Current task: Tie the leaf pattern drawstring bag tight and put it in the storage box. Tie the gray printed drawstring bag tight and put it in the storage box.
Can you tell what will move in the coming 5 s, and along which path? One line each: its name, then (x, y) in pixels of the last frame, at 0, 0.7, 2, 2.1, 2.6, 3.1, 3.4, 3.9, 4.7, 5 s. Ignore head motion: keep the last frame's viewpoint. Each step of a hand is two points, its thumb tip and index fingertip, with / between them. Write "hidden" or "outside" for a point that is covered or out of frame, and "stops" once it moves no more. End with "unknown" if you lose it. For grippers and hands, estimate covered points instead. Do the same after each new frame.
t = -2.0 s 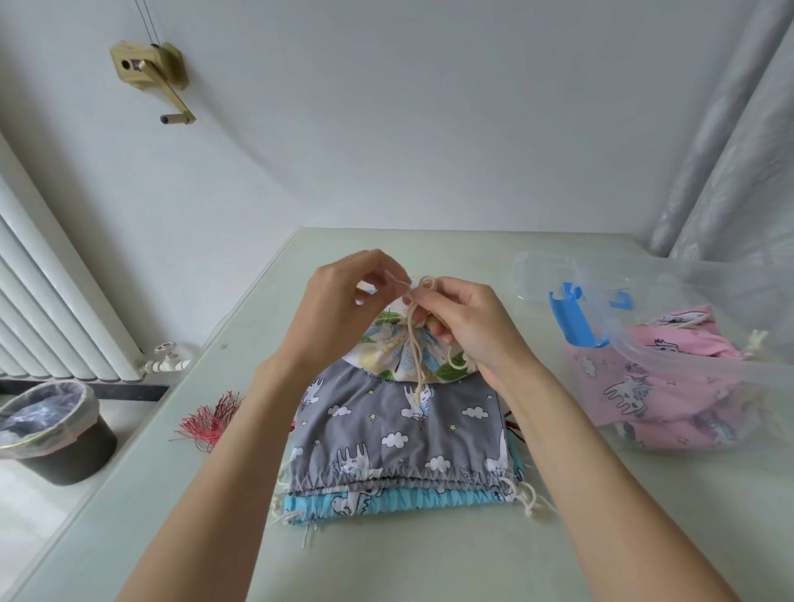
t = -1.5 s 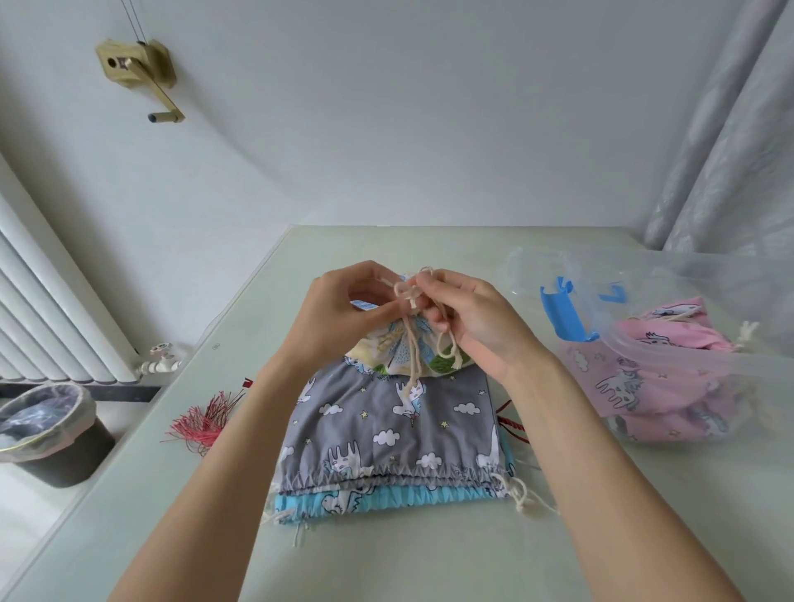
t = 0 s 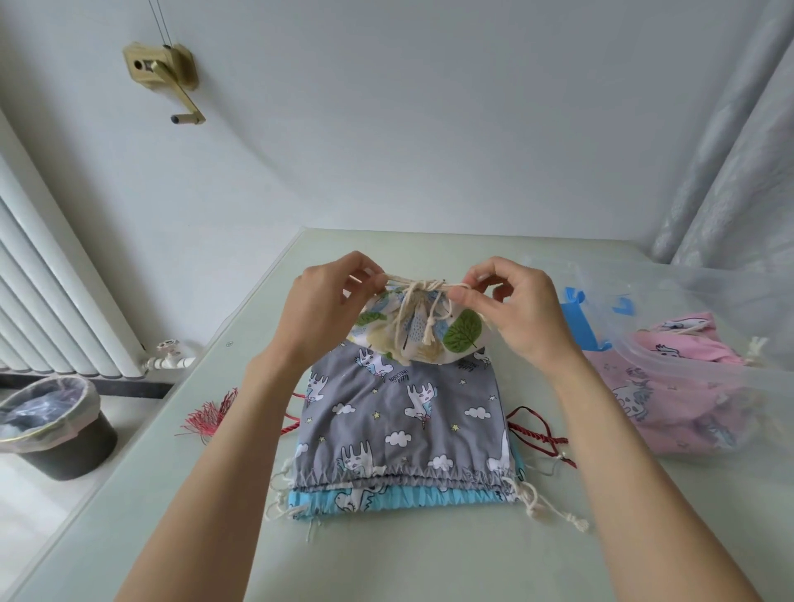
leaf pattern drawstring bag: (413, 328) (412, 327) (406, 322) (406, 318) (421, 271) (732, 257) (741, 315) (731, 379) (729, 363) (729, 363)
gray unicorn print drawstring bag: (403, 420) (403, 420) (403, 420) (403, 420) (403, 420) (403, 420) (403, 420) (403, 420) (403, 420) (415, 405)
left hand: (382, 274)/(382, 280) (370, 268)/(374, 279) (393, 304)/(347, 272) (386, 306)/(344, 270) (379, 240)/(379, 212) (678, 196)/(697, 167) (729, 264)/(733, 241) (725, 331)/(736, 299) (478, 354)/(474, 331) (361, 469)/(355, 414)
right hand: (445, 289)/(463, 289) (445, 304)/(463, 298) (433, 294)/(423, 284) (439, 296)/(431, 273) (464, 229)/(456, 223) (785, 201)/outside outside (756, 338)/(727, 300) (516, 407)/(512, 398) (483, 493)/(491, 450)

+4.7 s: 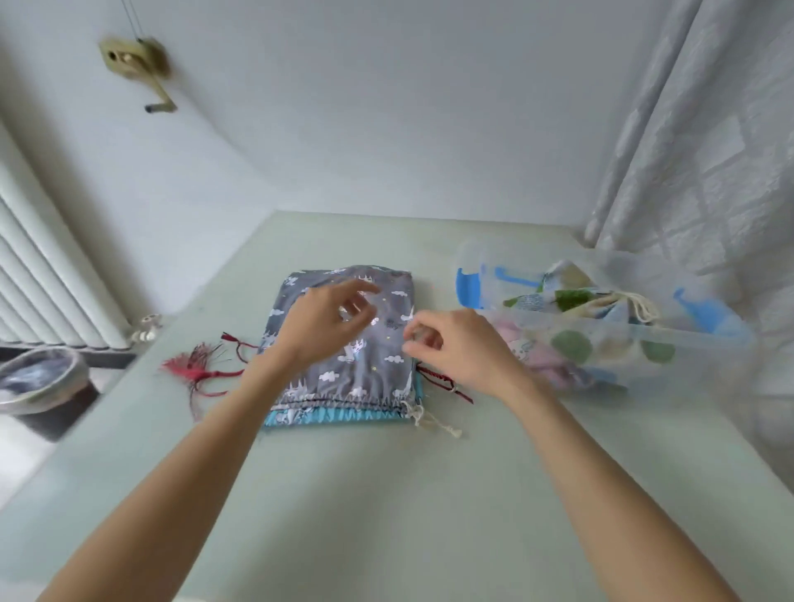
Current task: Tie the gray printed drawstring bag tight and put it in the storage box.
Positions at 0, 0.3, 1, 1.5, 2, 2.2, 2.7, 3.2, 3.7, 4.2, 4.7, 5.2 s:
gray unicorn print drawstring bag: (352, 341) (337, 342) (322, 339) (330, 332) (327, 324) (329, 323) (332, 320) (329, 317) (330, 316) (335, 317) (334, 317) (337, 310)
left hand: (377, 306)/(383, 292) (296, 396)/(295, 357) (235, 351)/(239, 337) (215, 328)/(226, 342) (233, 303)/(235, 330) (241, 316)/(236, 341) (287, 366)/(283, 366) (273, 350)/(276, 340) (314, 290)/(329, 281) (338, 248)/(346, 246) (336, 255)/(336, 245) (348, 267)/(353, 283)
right hand: (402, 344)/(403, 339) (387, 412)/(398, 383) (413, 391)/(413, 387) (451, 353)/(452, 354) (406, 312)/(402, 329) (405, 325)/(411, 341) (387, 372)/(404, 378) (404, 344)/(407, 332) (344, 302)/(348, 293) (328, 287)/(331, 268) (339, 256)/(332, 251) (360, 239)/(348, 234)

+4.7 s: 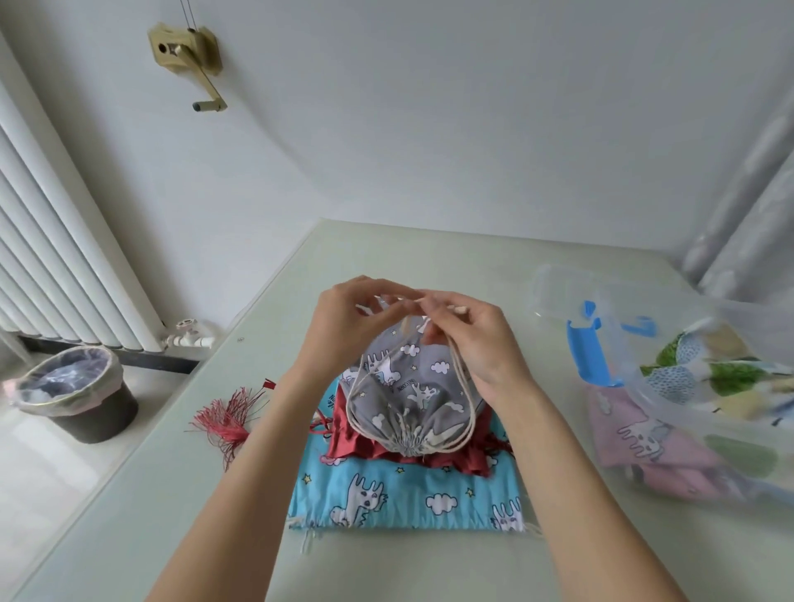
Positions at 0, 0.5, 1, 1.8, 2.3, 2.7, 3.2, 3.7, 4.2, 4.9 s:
gray unicorn print drawstring bag: (412, 385) (418, 380) (417, 375) (411, 357) (415, 367) (412, 370) (412, 370) (412, 382) stops
left hand: (417, 303)/(419, 290) (432, 319)/(437, 340) (380, 322)/(414, 319) (336, 283)/(343, 286) (368, 279)/(376, 285) (364, 287)/(370, 291) (308, 334)/(310, 341) (369, 425)/(353, 425) (354, 416)/(350, 416) (373, 423)/(373, 427)
right hand: (421, 303)/(410, 295) (454, 287)/(438, 279) (447, 319)/(431, 317) (460, 301)/(462, 306) (439, 321)/(427, 317) (410, 351)/(405, 360) (535, 357)/(541, 386) (529, 368)/(541, 398) (542, 429)/(536, 445) (433, 452)/(435, 457)

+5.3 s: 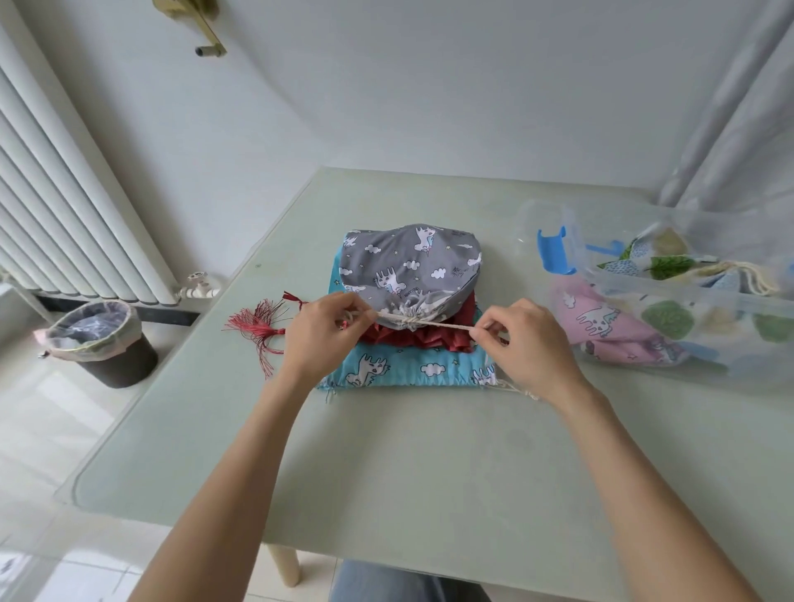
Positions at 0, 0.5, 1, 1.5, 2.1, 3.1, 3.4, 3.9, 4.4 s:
gray unicorn print drawstring bag: (411, 273) (409, 272) (406, 272) (401, 267) (406, 270) (392, 255) (398, 257) (420, 253) (430, 254)
left hand: (374, 309)/(372, 317) (386, 313)/(385, 318) (379, 301)/(378, 307) (383, 310)/(381, 320) (375, 305)/(375, 313) (383, 311)/(380, 307) (380, 310)/(387, 305) (417, 264)/(436, 232) (417, 239)/(421, 225)
right hand: (471, 329)/(476, 335) (428, 343)/(432, 332) (433, 342)/(438, 341) (459, 259)/(456, 287) (413, 337)/(421, 350) (409, 257)/(390, 246) (404, 276)/(408, 261) (421, 251)/(407, 248) (436, 233)/(431, 257)

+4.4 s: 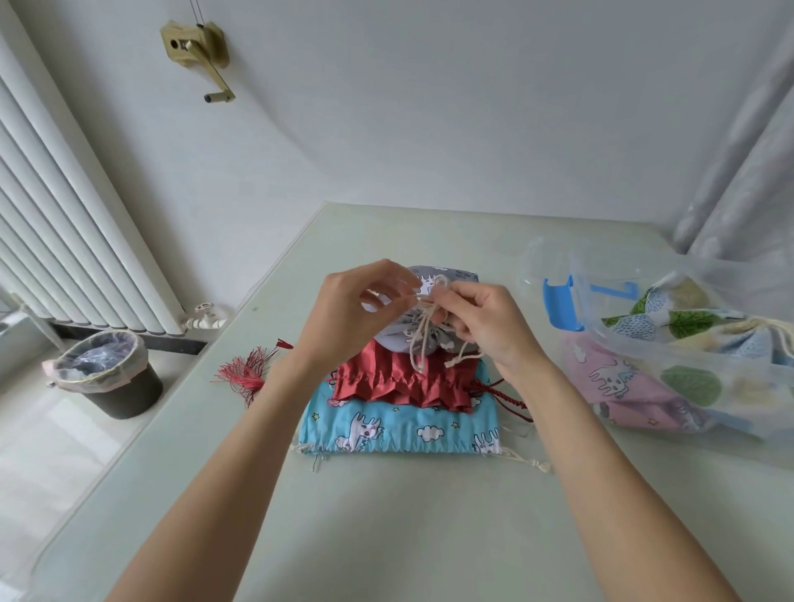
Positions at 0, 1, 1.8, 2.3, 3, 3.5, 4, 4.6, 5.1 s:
gray unicorn print drawstring bag: (426, 312) (419, 308) (417, 303) (410, 308) (409, 311) (410, 317) (411, 323) (418, 325) (411, 327)
left hand: (411, 296)/(415, 282) (418, 325)/(414, 308) (404, 316)/(402, 293) (396, 331)/(404, 327) (368, 327)/(376, 332) (368, 341)/(374, 343) (371, 355)/(377, 351) (384, 358)/(397, 343) (372, 350)/(377, 365)
right hand: (433, 288)/(428, 313) (416, 315)/(415, 298) (417, 324)/(426, 321) (414, 335)/(420, 328) (435, 339)/(441, 338) (450, 352)/(460, 353) (447, 364)/(456, 364) (450, 372)/(460, 374) (459, 386)/(469, 392)

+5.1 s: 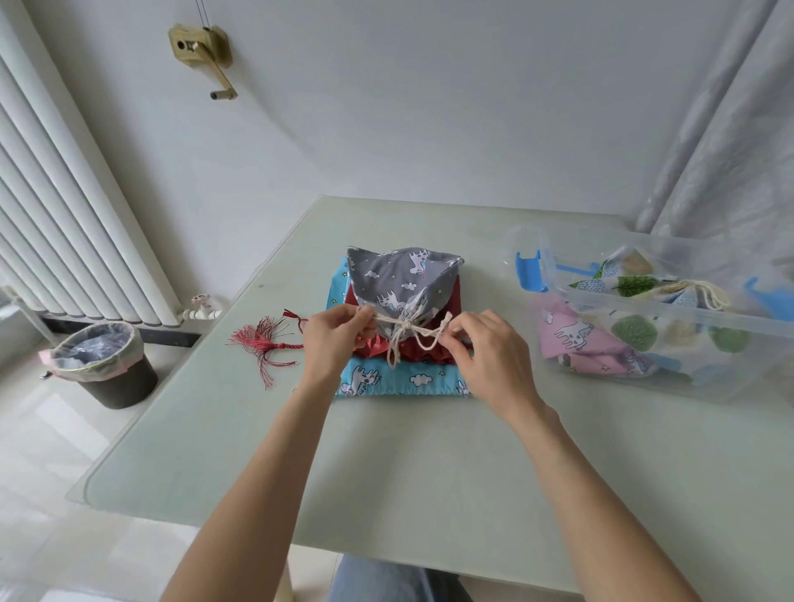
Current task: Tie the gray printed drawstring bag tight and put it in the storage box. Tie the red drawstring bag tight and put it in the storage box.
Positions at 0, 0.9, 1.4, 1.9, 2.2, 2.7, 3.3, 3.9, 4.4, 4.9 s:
gray unicorn print drawstring bag: (404, 287) (398, 274) (395, 269) (501, 184) (637, 219) (650, 284) (630, 289) stops
red satin drawstring bag: (407, 343) (407, 343) (407, 343) (407, 343) (407, 343) (407, 343) (407, 343) (407, 343) (400, 312) (401, 311)
left hand: (371, 308)/(376, 320) (366, 266)/(354, 249) (353, 260)/(345, 248) (429, 183)/(432, 155) (570, 232)/(567, 189) (638, 286)/(635, 232) (631, 236)/(631, 221) (372, 333)/(382, 304) (341, 349)/(348, 331) (319, 318)/(325, 322)
right hand: (445, 334)/(453, 340) (404, 249)/(414, 236) (411, 252)/(421, 241) (514, 152)/(532, 139) (656, 182)/(676, 161) (663, 284)/(641, 256) (660, 244)/(645, 233) (468, 345)/(447, 323) (463, 331)/(457, 328) (482, 333)/(477, 331)

